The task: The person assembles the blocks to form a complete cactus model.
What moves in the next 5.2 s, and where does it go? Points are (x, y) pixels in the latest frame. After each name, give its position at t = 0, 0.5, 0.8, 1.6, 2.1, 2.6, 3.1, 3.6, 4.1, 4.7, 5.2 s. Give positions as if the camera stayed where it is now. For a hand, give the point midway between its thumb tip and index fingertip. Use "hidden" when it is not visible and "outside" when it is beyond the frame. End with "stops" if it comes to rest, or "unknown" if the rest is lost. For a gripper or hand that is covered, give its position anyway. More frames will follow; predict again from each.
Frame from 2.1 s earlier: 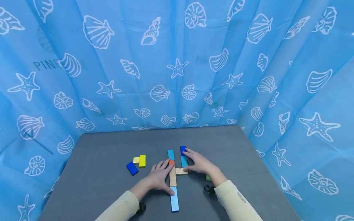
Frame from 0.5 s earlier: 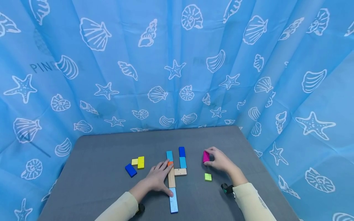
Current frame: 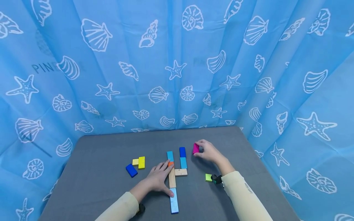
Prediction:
magenta rectangular block: (196, 149) (188, 143) (183, 142) (170, 144) stops
small lime green block: (209, 177) (209, 177) (209, 177) (209, 177) (209, 177) (209, 177) (209, 177) (209, 177) (209, 177) (202, 161) (195, 148)
right hand: (198, 149) (190, 143) (185, 141) (173, 143) (171, 146) (174, 138) (184, 144) (201, 160) (211, 180) (205, 163) (197, 150)

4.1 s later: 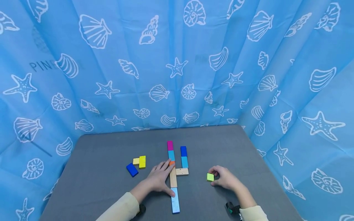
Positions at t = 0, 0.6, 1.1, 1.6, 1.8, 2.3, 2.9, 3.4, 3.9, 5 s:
small lime green block: (210, 177) (203, 161) (196, 148) (189, 140) (185, 138) (174, 135) (171, 138) stops
right hand: (213, 179) (206, 163) (199, 149) (192, 141) (188, 139) (177, 135) (175, 137) (176, 135) (178, 141) (186, 162)

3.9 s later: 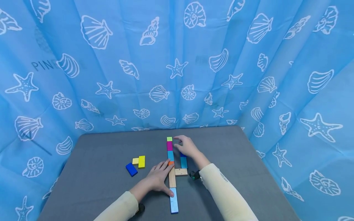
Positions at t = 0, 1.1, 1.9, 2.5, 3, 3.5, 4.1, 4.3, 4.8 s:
yellow rectangular block: (142, 161) (142, 161) (149, 157) (161, 161) stops
dark blue rectangular block: (132, 169) (132, 169) (132, 169) (132, 169) (132, 169) (132, 169) (132, 169) (131, 168) (134, 163)
right hand: (178, 141) (185, 162) stops

